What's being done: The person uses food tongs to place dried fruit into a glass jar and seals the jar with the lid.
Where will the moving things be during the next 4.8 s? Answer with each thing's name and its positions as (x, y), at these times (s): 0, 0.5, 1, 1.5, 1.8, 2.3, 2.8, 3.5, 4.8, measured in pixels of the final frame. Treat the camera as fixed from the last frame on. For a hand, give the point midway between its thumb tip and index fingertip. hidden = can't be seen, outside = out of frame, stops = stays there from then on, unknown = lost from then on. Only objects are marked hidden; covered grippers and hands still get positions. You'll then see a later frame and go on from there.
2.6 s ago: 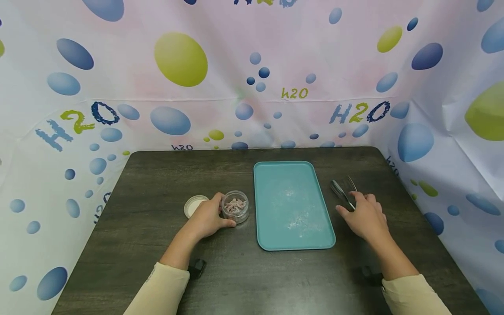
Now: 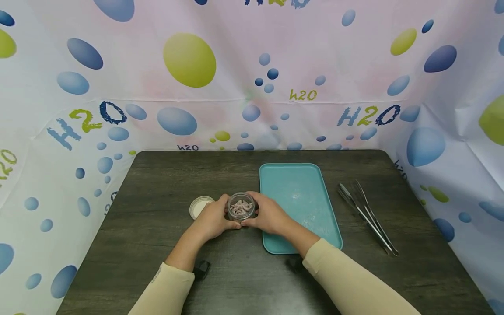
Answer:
glass jar of dried fruit: (241, 208) (242, 208) (242, 209) (242, 209) (242, 209) (241, 208) (241, 209) (244, 206) (255, 215)
white round jar lid: (202, 207) (202, 207) (202, 207) (205, 209) (205, 209) (204, 209) (203, 209) (210, 205) (247, 212)
left hand: (236, 215) (236, 214) (222, 208) (206, 208) (204, 209) (203, 210) (201, 210) (207, 205) (243, 205)
right hand: (242, 208) (242, 209) (243, 209) (243, 209) (243, 209) (242, 208) (241, 208) (243, 206) (251, 214)

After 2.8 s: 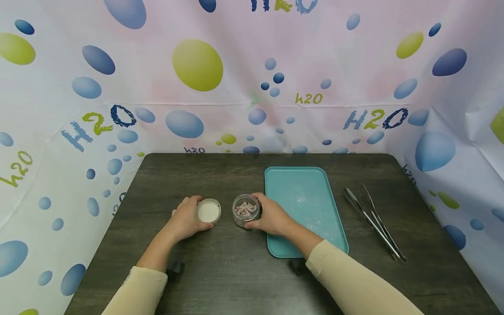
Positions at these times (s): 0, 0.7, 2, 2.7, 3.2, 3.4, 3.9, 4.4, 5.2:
glass jar of dried fruit: (247, 211) (249, 209) (260, 217) (263, 219) (263, 222) (263, 223) (263, 219) (264, 219) (262, 228)
white round jar lid: (209, 211) (216, 207) (250, 213) (254, 216) (255, 219) (256, 219) (255, 215) (255, 214) (255, 225)
left hand: (207, 212) (213, 207) (248, 207) (253, 210) (256, 218) (258, 218) (251, 211) (255, 212) (254, 225)
right hand: (246, 210) (249, 208) (256, 216) (257, 218) (257, 220) (257, 221) (257, 218) (257, 217) (255, 224)

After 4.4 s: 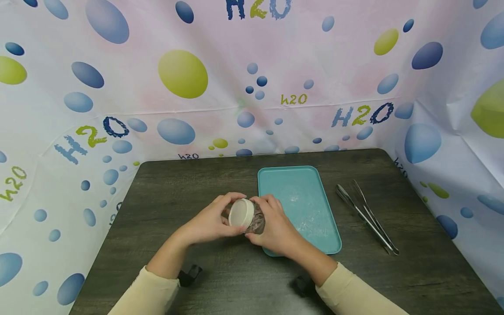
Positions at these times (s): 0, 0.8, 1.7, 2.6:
glass jar of dried fruit: (254, 219) (253, 228) (242, 216) (238, 216)
white round jar lid: (241, 214) (241, 225) (240, 208) (237, 210)
left hand: (245, 213) (243, 225) (237, 213) (235, 215)

